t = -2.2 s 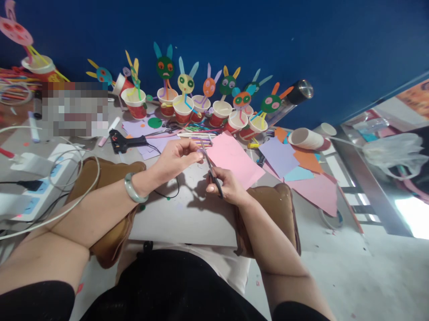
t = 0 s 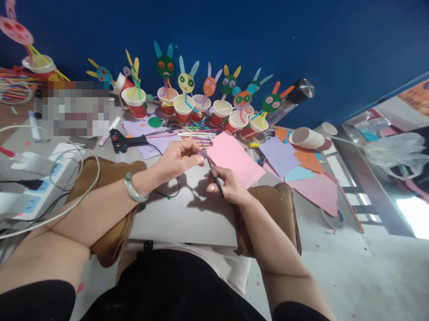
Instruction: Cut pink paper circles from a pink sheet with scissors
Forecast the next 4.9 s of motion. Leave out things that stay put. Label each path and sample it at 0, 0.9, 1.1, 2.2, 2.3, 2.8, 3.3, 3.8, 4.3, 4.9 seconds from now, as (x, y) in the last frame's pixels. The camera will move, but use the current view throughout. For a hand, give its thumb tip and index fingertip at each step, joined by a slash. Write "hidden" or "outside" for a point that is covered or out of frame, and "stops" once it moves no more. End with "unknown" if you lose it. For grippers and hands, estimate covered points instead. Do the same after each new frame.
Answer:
left hand: (204, 159)/(200, 160) (207, 153)/(200, 158) (206, 157)/(199, 157) (204, 154)/(198, 156) (204, 155)/(198, 157) (204, 156)/(198, 157) (201, 145)/(199, 157) (207, 156)/(200, 159) (204, 156)/(198, 158) (203, 154)/(196, 156)

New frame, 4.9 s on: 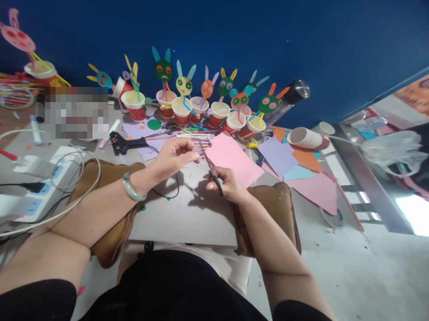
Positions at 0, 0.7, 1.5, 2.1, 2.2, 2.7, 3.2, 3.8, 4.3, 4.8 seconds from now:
black-handled scissors: (211, 169) (224, 153) (225, 154) (225, 154) (225, 153) (225, 154) (220, 164) (228, 161) (229, 161) (221, 158)
small purple paper piece: (198, 152) (184, 205) (181, 205) (181, 205) (181, 205) (187, 205) (204, 176) (207, 171) (206, 163) (204, 155)
left hand: (201, 155)/(195, 157) (182, 205)/(175, 206) (180, 195)/(181, 198) (183, 200)/(186, 201) (185, 201)/(187, 202) (185, 201)/(185, 205) (205, 177)/(201, 174) (212, 171)/(204, 167) unknown
right hand: (203, 186)/(217, 183) (216, 162)/(219, 171) (215, 160)/(219, 169) (216, 162)/(219, 171) (215, 162)/(219, 171) (215, 163)/(218, 171) (202, 181)/(211, 176) (206, 174)/(217, 173) (207, 172)/(218, 173) (209, 169)/(218, 173)

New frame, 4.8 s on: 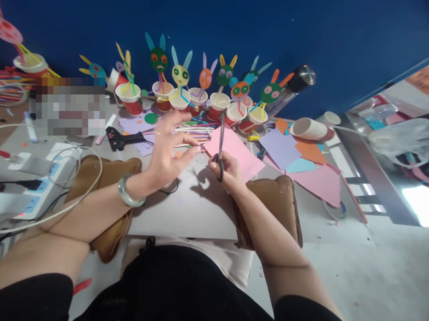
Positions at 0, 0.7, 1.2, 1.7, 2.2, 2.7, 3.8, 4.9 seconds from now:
black-handled scissors: (221, 152) (206, 165) stops
right hand: (207, 163)/(217, 167) (198, 181)/(201, 176) (199, 180)/(200, 177) (199, 179)/(201, 178) (198, 179)/(202, 179) (200, 175)/(204, 177) (197, 179)/(200, 179) (196, 179)/(205, 178)

